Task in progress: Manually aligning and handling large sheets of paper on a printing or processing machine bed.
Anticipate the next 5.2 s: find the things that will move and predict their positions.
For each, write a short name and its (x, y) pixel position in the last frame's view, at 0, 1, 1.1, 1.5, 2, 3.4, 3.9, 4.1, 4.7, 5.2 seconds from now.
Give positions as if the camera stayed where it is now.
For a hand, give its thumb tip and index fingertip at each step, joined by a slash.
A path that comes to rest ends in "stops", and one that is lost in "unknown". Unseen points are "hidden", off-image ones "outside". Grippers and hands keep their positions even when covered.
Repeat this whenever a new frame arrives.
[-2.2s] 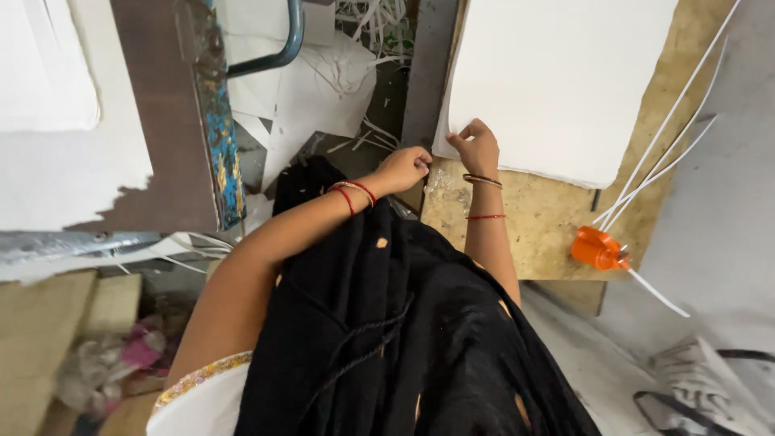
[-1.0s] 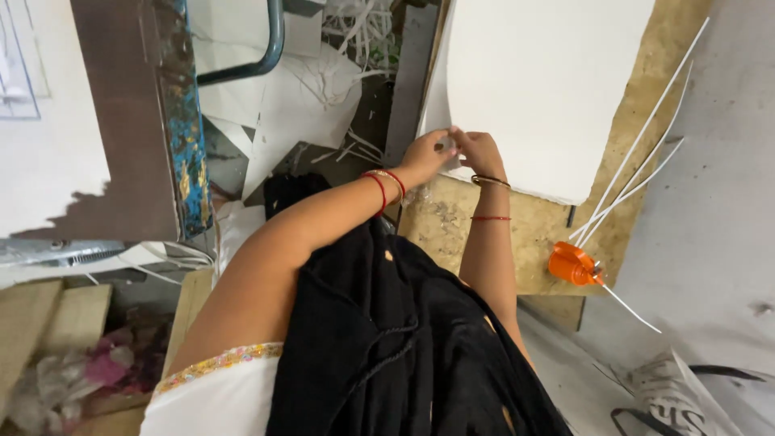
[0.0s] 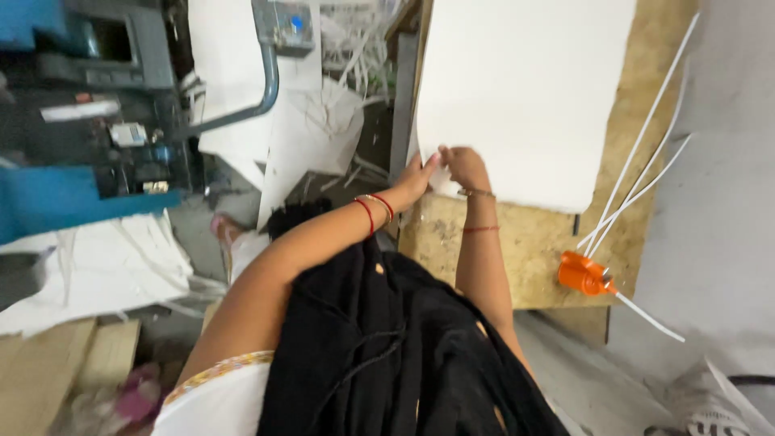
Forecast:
large white paper sheet: (521, 94) (463, 43) outside outside outside outside hidden hidden hidden hidden
left hand: (436, 161)/(429, 151) (316, 2)/outside outside outside outside unknown
right hand: (441, 146)/(446, 167) (479, 175)/(483, 163) (472, 144)/(475, 130) outside (164, 91)/(172, 59) (465, 154)/(465, 151) (476, 201)/(478, 201) (471, 201)/(472, 200) (450, 218)/(431, 207) (523, 213)/(528, 213)

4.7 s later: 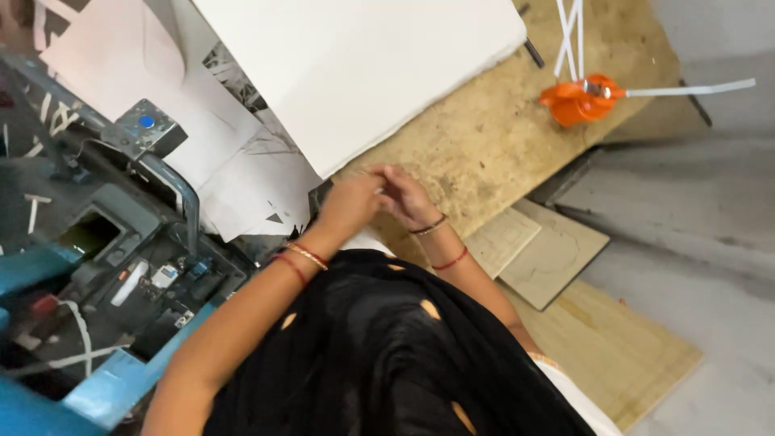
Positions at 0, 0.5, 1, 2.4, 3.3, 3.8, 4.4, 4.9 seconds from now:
large white paper sheet: (357, 67) (357, 67) (344, 15) (345, 28) outside (308, 15) (120, 95) outside
left hand: (384, 197)/(378, 187) (349, 213)/(348, 195) (349, 213)/(344, 200) (344, 148)/(331, 127) (266, 175)/(269, 166) (260, 163)/(255, 155) outside outside
right hand: (394, 166)/(371, 170) (486, 87)/(492, 82) (297, 132)/(299, 78) (306, 113)/(313, 98) (454, 64)/(469, 44) (466, 84)/(464, 73) (329, 72)/(321, 46) outside

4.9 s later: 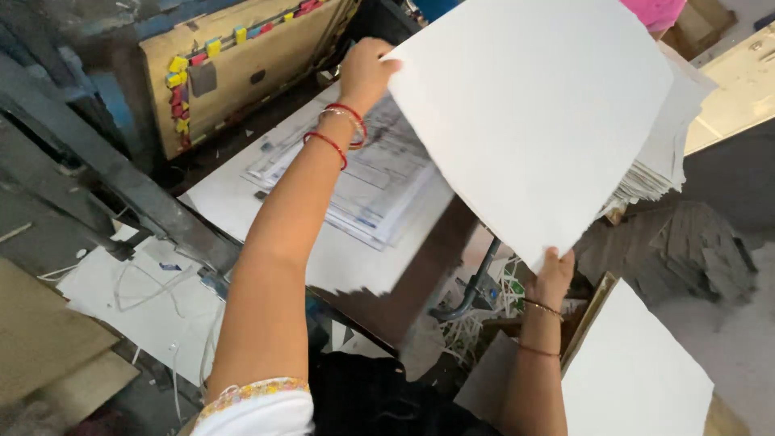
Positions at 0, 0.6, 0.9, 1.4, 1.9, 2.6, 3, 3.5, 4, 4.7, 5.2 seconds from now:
large white paper sheet: (533, 121) (401, 172) (395, 168) (397, 194) (397, 194) hidden hidden hidden hidden hidden hidden
large white paper sheet: (636, 369) (636, 369) (636, 369) (636, 369) (636, 369) outside outside outside (591, 394) (531, 185) (393, 166)
left hand: (401, 65)/(393, 59) (300, 195)/(291, 193) (291, 191)/(284, 189) (266, 196)/(259, 189) unknown
right hand: (554, 245)/(557, 232) (457, 282)/(466, 275) (440, 288)/(464, 275) (467, 316)/(477, 308) (535, 411)/(560, 423) (539, 421)/(540, 426) (532, 421)/(535, 432) (528, 416)/(527, 428) outside (545, 312)/(548, 301) (450, 265)/(467, 253)

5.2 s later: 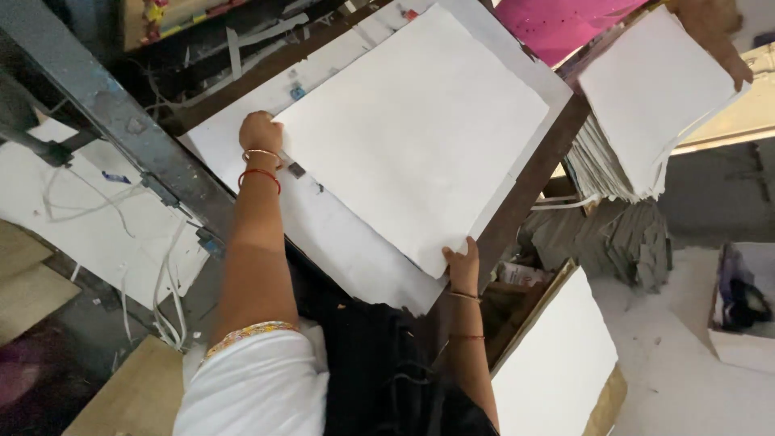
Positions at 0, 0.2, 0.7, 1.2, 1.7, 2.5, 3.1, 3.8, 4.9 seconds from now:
large white paper sheet: (414, 136) (411, 138) (412, 171) (412, 171) (412, 171) (412, 171) (412, 171) (412, 171) hidden
large white paper sheet: (559, 363) (559, 363) (559, 363) (559, 363) (563, 417) (569, 392) (562, 383) (560, 337) (402, 124)
left hand: (280, 126)/(275, 121) (276, 127)/(267, 120) (244, 126)/(232, 108) unknown
right hand: (447, 248)/(464, 237) (444, 264)/(462, 253) (494, 321)/(494, 315) (486, 375)/(495, 381) (488, 383)/(491, 382) (478, 375)/(474, 379) outside (490, 398)/(493, 397) (438, 259)/(456, 247)

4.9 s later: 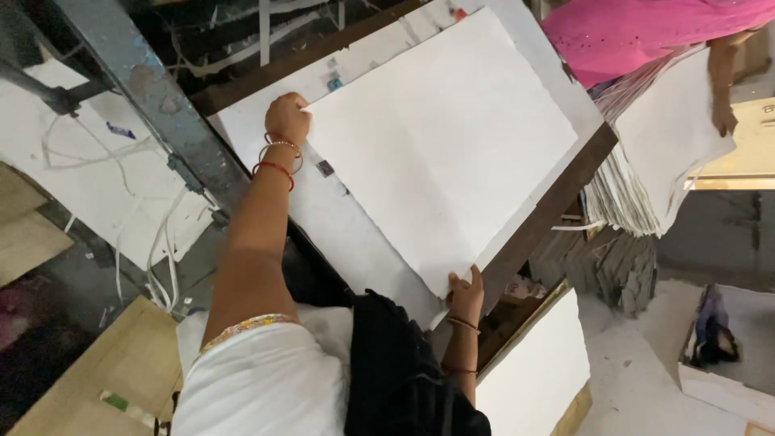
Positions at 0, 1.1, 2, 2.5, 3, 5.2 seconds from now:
large white paper sheet: (442, 145) hidden hidden (538, 244) (538, 244) hidden
large white paper sheet: (539, 378) (539, 378) (527, 425) (537, 410) (536, 382) hidden
left hand: (306, 114)/(305, 110) (443, 239)/(449, 219) (455, 400)/(457, 391) (457, 395)/(463, 384) (503, 337)/(504, 332) (525, 280)/(538, 258)
right hand: (452, 275)/(470, 265) (474, 379)/(479, 387) (473, 388)/(473, 391) (495, 405)/(483, 397) outside (478, 382)/(481, 387)

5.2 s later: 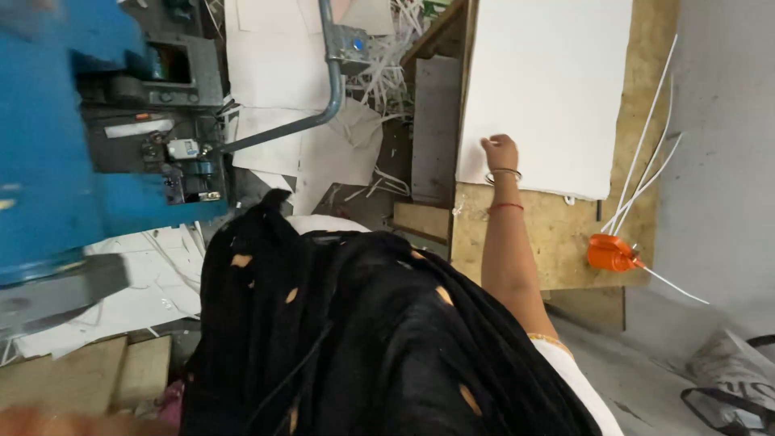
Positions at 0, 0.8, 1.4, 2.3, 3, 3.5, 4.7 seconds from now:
large white paper sheet: (545, 97) (546, 110) (550, 114) (556, 118) (551, 121) (551, 117) (500, 80)
left hand: (87, 157)/(31, 125) (450, 181)/(454, 167) (438, 172)/(437, 165) (449, 163)/(441, 145) (460, 163)/(453, 145) (457, 163)/(448, 147) (371, 136)/(372, 133)
right hand: (482, 138)/(492, 137) (450, 142)/(471, 133) (452, 142)/(467, 133) (464, 141)/(471, 144) (461, 141)/(469, 143) (460, 142)/(472, 145) (513, 213)/(508, 213)

